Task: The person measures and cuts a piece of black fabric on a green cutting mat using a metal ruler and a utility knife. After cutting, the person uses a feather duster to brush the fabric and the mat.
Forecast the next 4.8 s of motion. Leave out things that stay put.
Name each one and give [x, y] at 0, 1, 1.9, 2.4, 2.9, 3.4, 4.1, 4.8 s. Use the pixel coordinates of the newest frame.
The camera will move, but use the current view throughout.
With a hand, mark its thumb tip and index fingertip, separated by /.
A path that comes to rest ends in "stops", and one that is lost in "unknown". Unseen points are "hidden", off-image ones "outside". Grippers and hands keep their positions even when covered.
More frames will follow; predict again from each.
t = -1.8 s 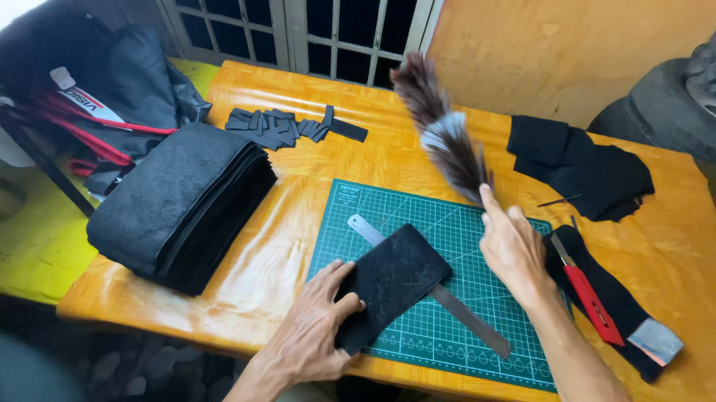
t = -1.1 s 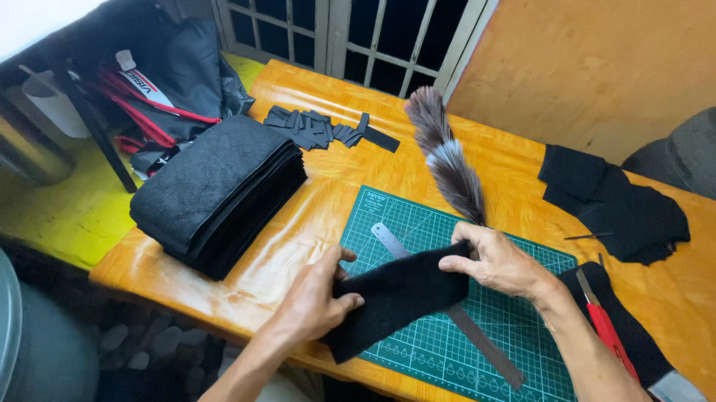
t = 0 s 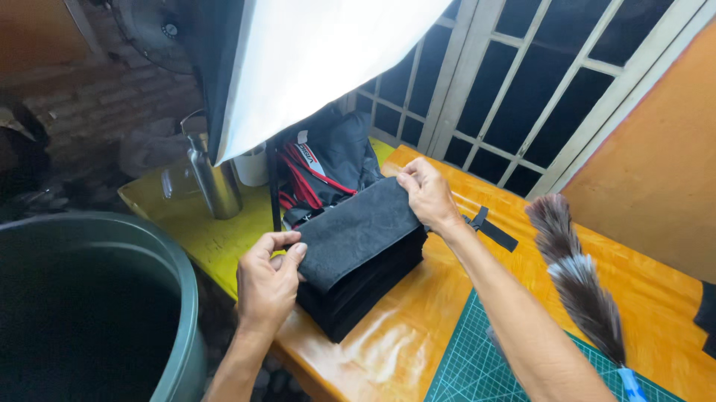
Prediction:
black fabric piece: [356, 231] [362, 244] [395, 249] stops
feather duster with blue handle: [584, 293] [584, 293] [602, 295] [632, 335] [660, 342] outside [658, 322] [597, 297]
metal ruler: outside outside outside outside [566, 363] [553, 359] stops
left hand: [300, 247]/[298, 237] [359, 286]/[321, 259] outside/[535, 382] outside outside/[595, 382] outside outside outside
right hand: [399, 175]/[402, 174] [387, 209]/[397, 209] [653, 388]/[652, 384] outside outside outside outside outside

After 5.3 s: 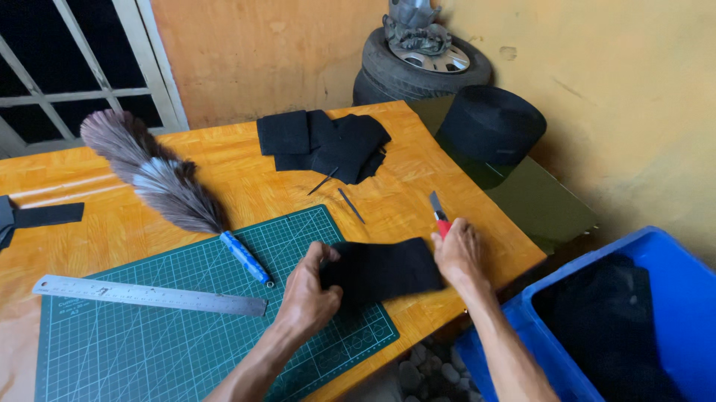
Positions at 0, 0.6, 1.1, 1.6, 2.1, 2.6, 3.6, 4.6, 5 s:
black fabric piece: [383, 271] [328, 320] [231, 374] [217, 376] [202, 380] [191, 389] [186, 401] [212, 376] outside
red utility knife: [443, 226] [419, 231] [493, 258] [493, 240] hidden hidden hidden hidden [426, 253]
small gray block: [459, 237] [479, 230] stops
left hand: [329, 292]/[336, 260] [288, 353]/[297, 330] outside/[179, 397] outside/[164, 401] outside outside/[120, 391] outside outside outside
right hand: [434, 234]/[453, 229] [415, 238]/[429, 237] [485, 231]/[495, 228] [497, 243]/[490, 229] [497, 234]/[493, 220] [445, 226]/[432, 200] [201, 373]/[211, 334] [265, 354]/[255, 327] [265, 338]/[251, 310]

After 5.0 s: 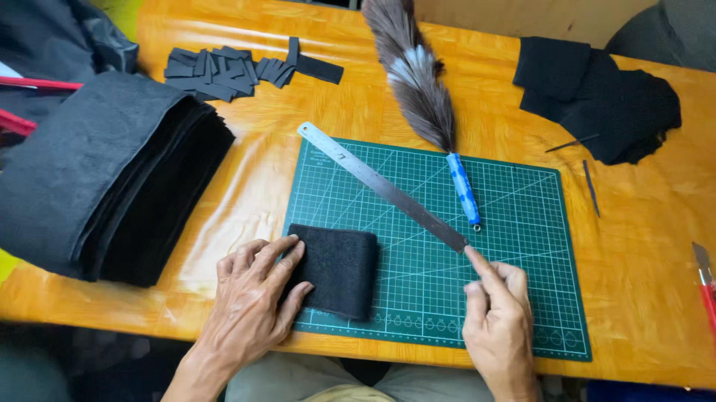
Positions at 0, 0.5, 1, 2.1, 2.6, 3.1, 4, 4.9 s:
black fabric piece: [332, 271] [330, 280] [359, 289] [379, 274] [378, 273] [390, 276] [384, 269] [376, 269]
left hand: [308, 287]/[302, 246] [304, 288]/[297, 249] [304, 287]/[299, 249] [307, 288]/[305, 244] [307, 289]/[305, 246] [303, 286]/[306, 253] [293, 284]/[301, 253] [293, 285]/[307, 252]
right hand: [475, 282]/[473, 248] [341, 269]/[330, 231] [406, 311]/[389, 256] [464, 289]/[461, 268] [469, 292]/[464, 264] [468, 283]/[468, 239] [475, 252]/[480, 250] [440, 273]/[455, 250]

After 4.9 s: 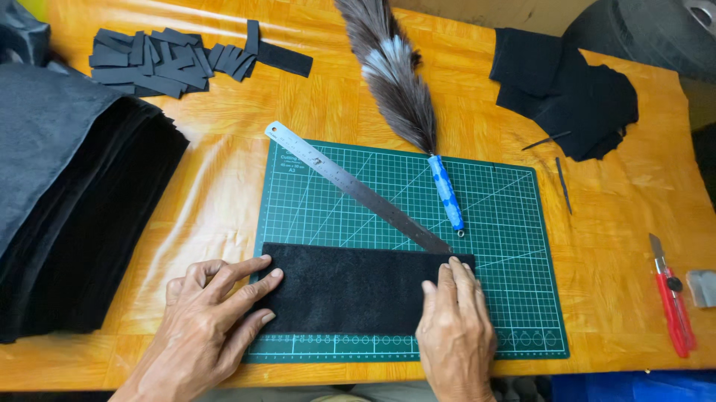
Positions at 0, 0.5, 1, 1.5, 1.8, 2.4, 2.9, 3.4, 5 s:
black fabric piece: [360, 290] [355, 292] [354, 291] [352, 291] [339, 290] [361, 287] [377, 294] [370, 290] [374, 286]
left hand: [269, 317]/[282, 279] [268, 314]/[278, 276] [270, 315]/[280, 276] [267, 314]/[279, 276] [256, 313]/[268, 279] [249, 318]/[257, 279] [254, 307]/[261, 275] [269, 313]/[268, 274] [255, 299]/[262, 266]
right hand: [427, 288]/[441, 263] [402, 286]/[428, 263] [414, 286]/[425, 263] [408, 270]/[433, 229] [397, 271]/[397, 248] [416, 281]/[446, 253] [469, 307]/[479, 255] [453, 278]/[469, 252] [430, 292]/[463, 258]

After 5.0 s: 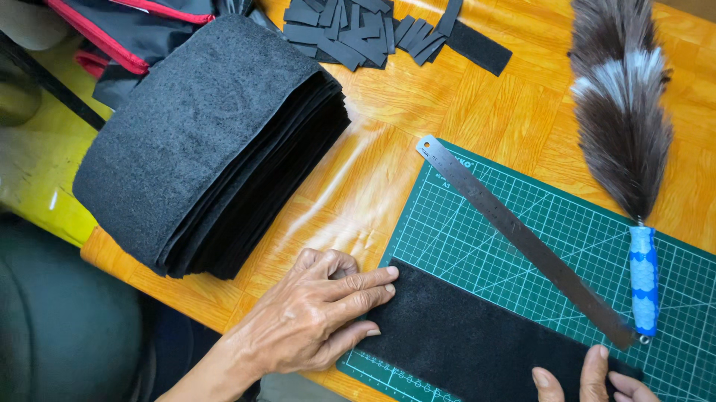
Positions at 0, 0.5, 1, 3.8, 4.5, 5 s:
left hand: [377, 328]/[392, 292] [366, 317]/[387, 292] [370, 332]/[383, 297] [378, 330]/[384, 294] [388, 331]/[392, 299] [373, 330]/[416, 298]

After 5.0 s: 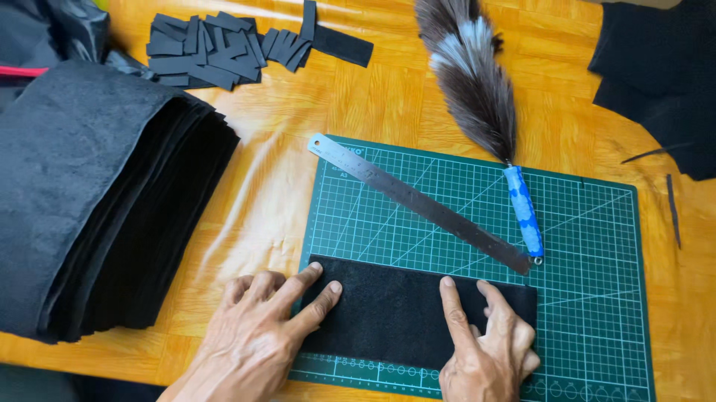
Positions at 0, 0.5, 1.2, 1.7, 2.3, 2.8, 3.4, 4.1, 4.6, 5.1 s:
black fabric piece: [408, 318] [404, 318] [417, 319] [418, 310] [409, 311] [412, 313] [429, 327] [438, 335] [442, 334] [432, 331]
left hand: [303, 331]/[334, 288] [333, 325]/[344, 299] [336, 331]/[366, 286] [327, 319]/[332, 303] [304, 319]/[307, 298] [302, 343]/[308, 295] [394, 348]/[378, 307] [487, 327]/[517, 317] [523, 347]/[543, 326] [515, 344]/[526, 330]
right hand: [475, 341]/[442, 283] [374, 351]/[408, 282] [411, 341]/[485, 284] [428, 336]/[496, 286] [440, 335]/[496, 283] [446, 336]/[481, 279] [441, 348]/[486, 291] [458, 363]/[512, 303] [536, 315]/[551, 280] [534, 326]/[555, 284]

